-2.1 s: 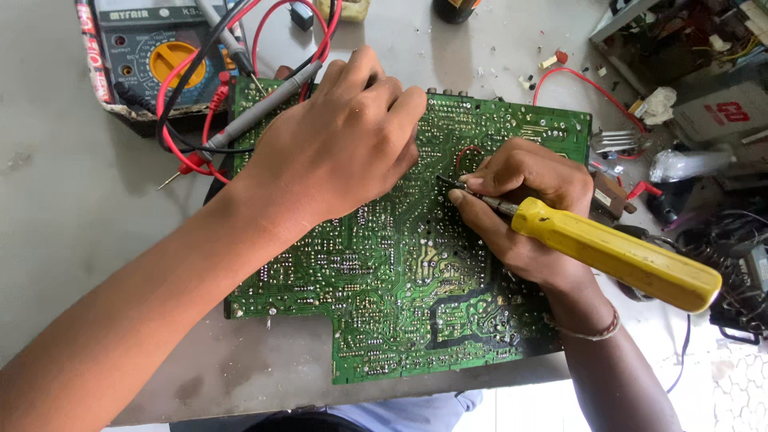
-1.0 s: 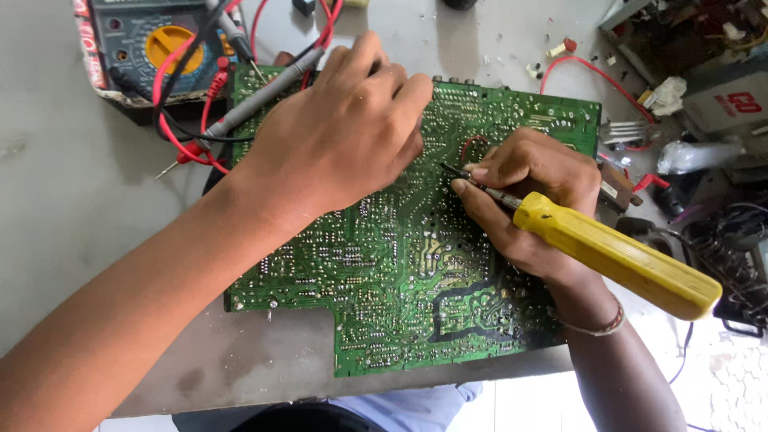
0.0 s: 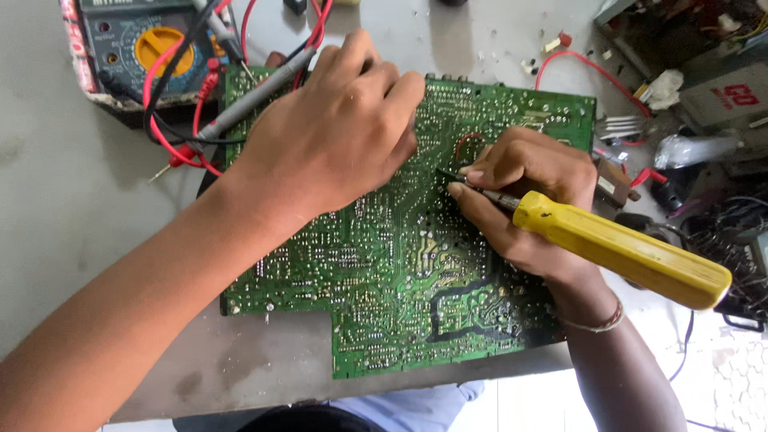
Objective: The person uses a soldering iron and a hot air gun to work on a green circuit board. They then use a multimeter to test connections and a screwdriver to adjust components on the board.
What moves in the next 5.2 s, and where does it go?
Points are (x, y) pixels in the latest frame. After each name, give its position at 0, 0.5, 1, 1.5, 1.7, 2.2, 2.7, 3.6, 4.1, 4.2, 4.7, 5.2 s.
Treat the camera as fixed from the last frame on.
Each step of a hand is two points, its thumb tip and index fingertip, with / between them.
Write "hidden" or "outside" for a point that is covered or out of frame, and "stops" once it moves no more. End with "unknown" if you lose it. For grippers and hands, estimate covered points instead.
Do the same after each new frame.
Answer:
yellow-handled screwdriver: (588, 235) (583, 237) (579, 237) (576, 241) (565, 264) (574, 263) (553, 265) (545, 271) (549, 269) (542, 267) stops
right hand: (450, 176)/(490, 195) (452, 176)/(493, 195) (451, 174)/(490, 194) (448, 179)/(484, 194) (455, 190)/(477, 199) (462, 184)/(473, 196) (456, 188)/(478, 209) (454, 191)/(482, 216) (452, 191)/(484, 217) stops

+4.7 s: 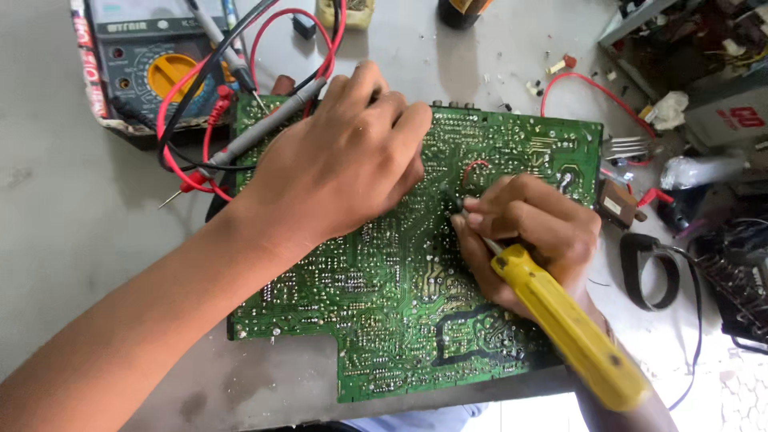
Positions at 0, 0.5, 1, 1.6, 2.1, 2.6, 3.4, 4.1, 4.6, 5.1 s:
yellow-handled screwdriver: (544, 298) (547, 299) (549, 297) (543, 300) (521, 302) (493, 293) (493, 299) (496, 289) (720, 138) (583, 82)
left hand: (402, 142)/(390, 142) (403, 142)/(390, 142) (403, 143)/(390, 141) (404, 140)/(390, 142) (407, 140)/(390, 140) (405, 141)/(389, 140) (408, 142)/(390, 141) (407, 141)/(391, 139) (414, 129)/(397, 131) (427, 142)/(408, 145)
right hand: (456, 218)/(494, 250) (458, 218)/(492, 247) (457, 218)/(494, 248) (455, 219)/(488, 246) (489, 194)/(464, 177) (480, 215)/(447, 184) (479, 216)/(448, 188) (481, 209)/(449, 184) (600, 144)/(660, 137) (601, 134)/(580, 116)

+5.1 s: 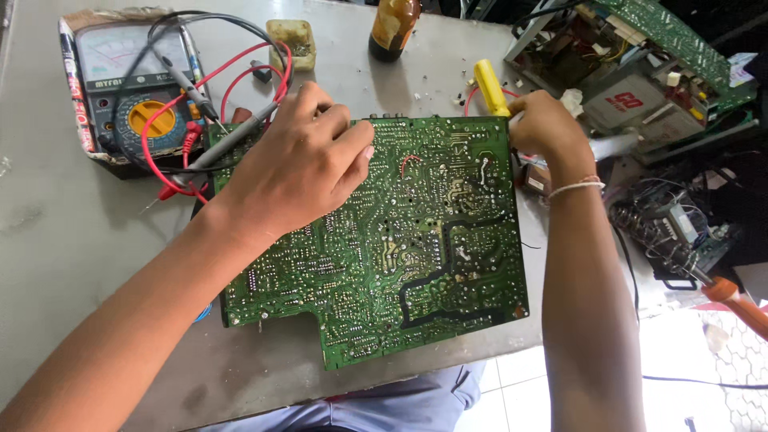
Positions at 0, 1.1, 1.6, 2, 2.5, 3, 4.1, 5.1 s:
yellow-handled screwdriver: (493, 96) (517, 105) stops
orange-handled soldering iron: (724, 292) (724, 292) (733, 296) (740, 304) (727, 304) (718, 301) stops
left hand: (365, 146)/(352, 150) (350, 175)/(339, 160) (351, 201)/(330, 174) (345, 203)/(335, 168) (345, 204)/(332, 170) stops
right hand: (515, 133)/(498, 122) outside outside outside outside (627, 335)/(655, 315) (406, 18)/outside outside/(414, 8)

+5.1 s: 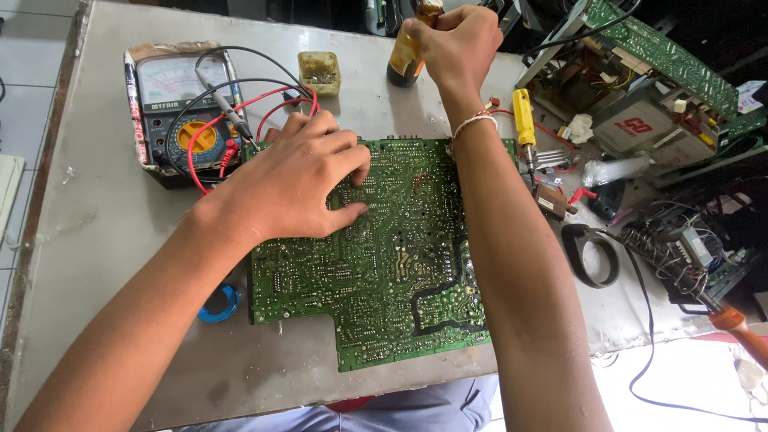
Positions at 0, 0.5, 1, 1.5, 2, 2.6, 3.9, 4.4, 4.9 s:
left hand: (366, 213)/(349, 184) (365, 212)/(347, 185) (366, 212)/(349, 186) (367, 213)/(347, 187) (367, 212)/(349, 186) (371, 216)/(356, 179) (401, 246)/(395, 140) (404, 227)/(401, 142) (406, 261)/(403, 144)
right hand: (406, 25)/(430, 38) (406, 25)/(429, 38) (429, 31)/(432, 25) (427, 30)/(433, 31) (445, 25)/(448, 33) (535, 168)/(505, 171) (456, 250)/(460, 206) (479, 228)/(481, 214) (446, 241)/(421, 207)

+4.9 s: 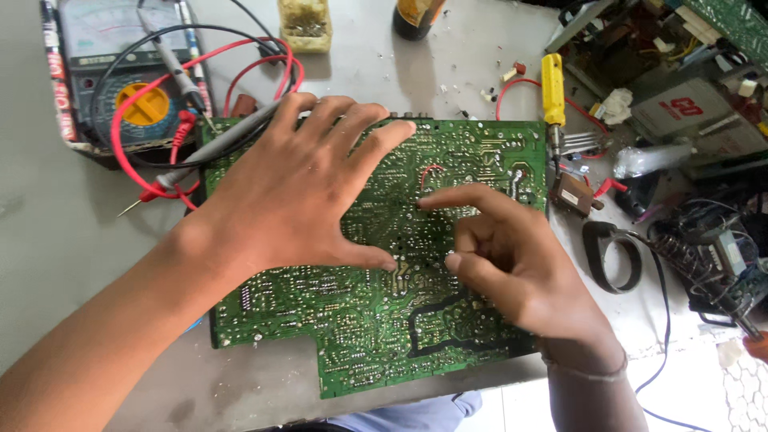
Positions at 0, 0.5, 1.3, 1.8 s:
right hand: (450, 258)/(421, 211) (426, 243)/(406, 198) (418, 251)/(401, 209) (410, 246)/(401, 215)

